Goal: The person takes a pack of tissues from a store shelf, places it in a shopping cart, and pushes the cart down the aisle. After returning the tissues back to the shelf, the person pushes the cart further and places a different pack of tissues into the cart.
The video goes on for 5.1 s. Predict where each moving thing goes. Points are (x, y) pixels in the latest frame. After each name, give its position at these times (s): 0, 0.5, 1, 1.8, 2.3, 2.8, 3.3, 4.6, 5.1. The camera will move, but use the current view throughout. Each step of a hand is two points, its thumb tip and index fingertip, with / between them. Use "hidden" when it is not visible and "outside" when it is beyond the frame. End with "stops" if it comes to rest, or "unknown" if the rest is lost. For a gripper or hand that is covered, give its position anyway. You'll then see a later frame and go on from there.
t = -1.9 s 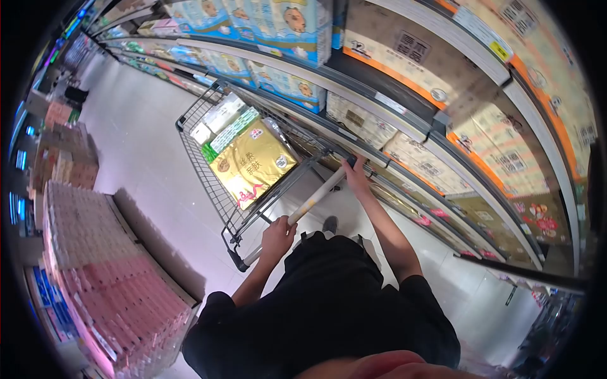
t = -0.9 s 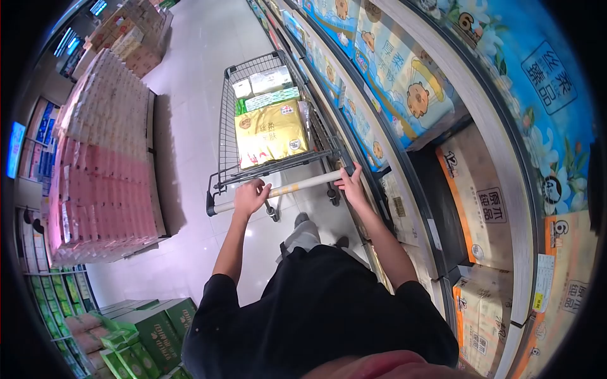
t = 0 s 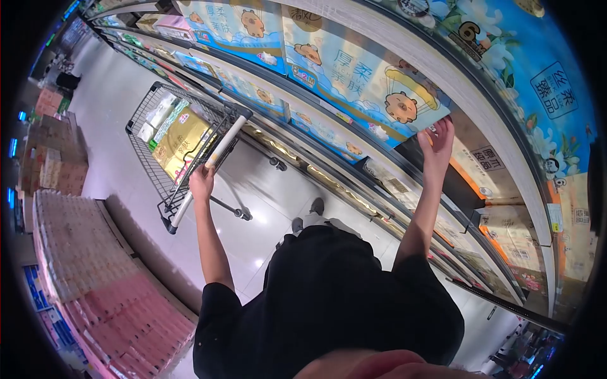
metal wire shopping cart: (178, 142) (170, 138) (160, 133) stops
blue and cream capybara tissue pack: (358, 76) (347, 84) (363, 90) (363, 87) (324, 133) (246, 108) (212, 139) (282, 228) (268, 214)
left hand: (213, 168)/(207, 168) (201, 163)/(193, 167) (281, 68)/(275, 42) (286, 75)/(289, 54) (248, 79)/(246, 65) (167, 133)/(167, 105) (131, 141)/(148, 114) (214, 187)/(228, 175) (201, 187)/(213, 171)
right hand: (421, 131)/(442, 114) (409, 120)/(428, 113) (411, 132)/(430, 127) (398, 149)/(412, 142) (435, 150)/(431, 142) (325, 133)/(343, 113) (305, 146)/(313, 139) (367, 256)/(364, 232) (346, 249)/(351, 224)

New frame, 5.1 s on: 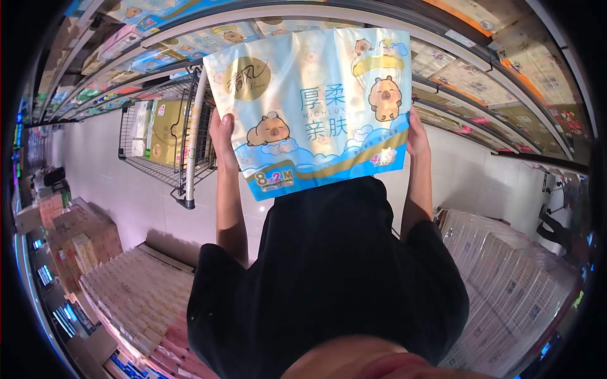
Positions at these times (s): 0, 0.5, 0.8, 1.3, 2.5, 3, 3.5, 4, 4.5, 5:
metal wire shopping cart: (163, 135) (163, 135) (163, 135) (163, 135) (163, 123) (137, 129) (120, 135) (111, 138) (103, 137) (96, 134)
blue and cream capybara tissue pack: (313, 112) (283, 104) (164, 102) (185, 123) (135, 136) stops
left hand: (226, 116)/(231, 103) (220, 158)/(207, 145) (127, 177)/(133, 165) (173, 154)/(174, 161) (188, 159)/(190, 164) (148, 164)/(151, 169) (124, 164)/(128, 169) (109, 165)/(113, 169) (101, 162)/(104, 165) (93, 155)/(96, 159)
right hand: (409, 115)/(397, 95) (350, 81)/(345, 66) (195, 44)/(193, 34) (187, 91)/(189, 83) (205, 52)/(213, 55) (167, 72)/(169, 69) (144, 82)/(145, 81) (129, 88)/(129, 83) (117, 93)/(119, 93) (105, 94)/(107, 94)

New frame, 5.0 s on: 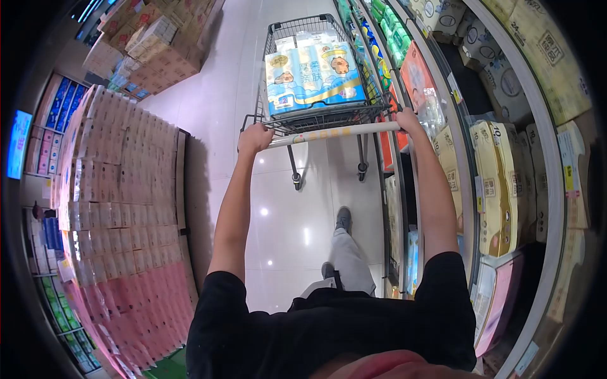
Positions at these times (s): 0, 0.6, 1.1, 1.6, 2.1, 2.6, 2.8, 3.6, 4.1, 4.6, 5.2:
metal wire shopping cart: (312, 80) (312, 49) (313, 38) (310, 16) (305, 1) outside outside outside outside outside outside
left hand: (270, 131)/(266, 135) (273, 92)/(269, 97) (273, 77)/(269, 83) (273, 48)/(270, 54) (273, 22)/(270, 28) (278, 7)/(274, 12) (277, 2)/(274, 6) outside outside outside outside
right hand: (397, 115)/(396, 119) (393, 81)/(391, 81) (389, 73)/(391, 74) (384, 50)/(383, 50) (378, 34)/(377, 35) (369, 16)/(371, 18) (362, 10)/(363, 11) outside outside outside outside

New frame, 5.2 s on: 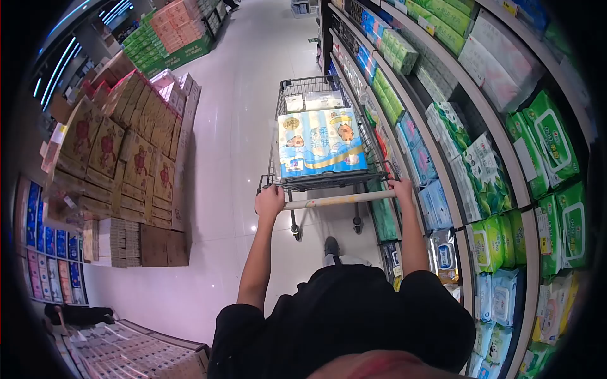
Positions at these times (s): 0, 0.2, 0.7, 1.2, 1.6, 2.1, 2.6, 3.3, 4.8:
metal wire shopping cart: (319, 139) (318, 123) (308, 98) (295, 82) (295, 74) (298, 61) (303, 53) (289, 49) (298, 48)
left hand: (280, 187)/(276, 192) (283, 167)/(277, 174) (278, 133)/(275, 140) (276, 113)/(273, 119) (277, 101)/(274, 107) (282, 87)/(277, 91) (283, 78)/(283, 80) (267, 69)/(269, 69) (254, 80)/(254, 83)
right hand: (390, 182)/(392, 184) (384, 161)/(385, 163) (376, 128)/(376, 131) (366, 108)/(378, 111) (366, 100)/(376, 103) (363, 86)/(371, 90) (361, 76)/(364, 80) (297, 79)/(315, 79) (293, 74)/(305, 78)

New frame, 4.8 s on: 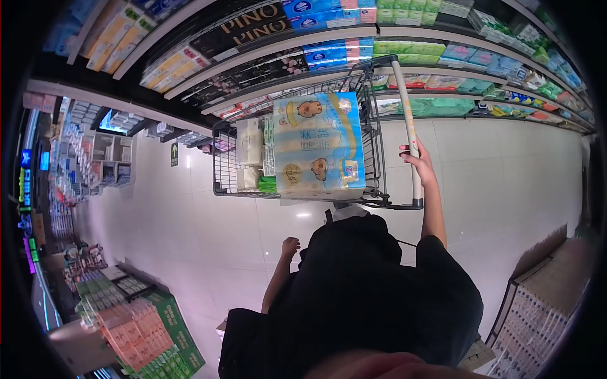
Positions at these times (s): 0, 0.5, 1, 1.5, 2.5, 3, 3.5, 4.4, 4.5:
metal wire shopping cart: (299, 147) (295, 148) (285, 152) (329, 148) (399, 147) (430, 150) (456, 145) (499, 147) (504, 149)
left hand: (297, 239)/(298, 240) (218, 204)/(216, 203) (232, 181)/(230, 170) (260, 182)/(258, 165) (319, 175)/(322, 164) (351, 120)/(346, 107) (379, 115)/(377, 107) (442, 117)/(439, 102) (448, 118)/(446, 101)
right hand: (405, 156)/(408, 138) (413, 168)/(414, 148) (392, 178)/(404, 172) (296, 209)/(307, 207) (339, 193)/(339, 193) (358, 190)/(357, 195) (389, 191)/(386, 196) (452, 181)/(446, 188) (458, 180)/(452, 187)

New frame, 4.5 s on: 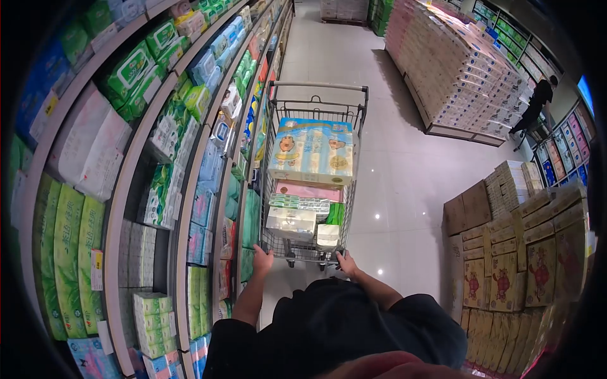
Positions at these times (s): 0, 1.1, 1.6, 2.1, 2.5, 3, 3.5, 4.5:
metal wire shopping cart: (310, 180) (319, 105) (315, 85) (314, 72) (314, 61) (312, 52) (309, 43) (310, 32)
left hand: (271, 251)/(253, 245) (286, 159)/(274, 156) (287, 126)/(277, 126) (288, 104)/(278, 105) (291, 93)/(277, 92) (295, 80)/(281, 79) (295, 61)/(283, 59) (295, 48)/(286, 48)
right hand: (337, 252)/(342, 254) (344, 157)/(346, 163) (339, 129)/(342, 136) (335, 106)/(337, 113) (331, 90)/(334, 96) (331, 75)/(333, 80) (328, 63)/(329, 68) (323, 45)/(326, 51)

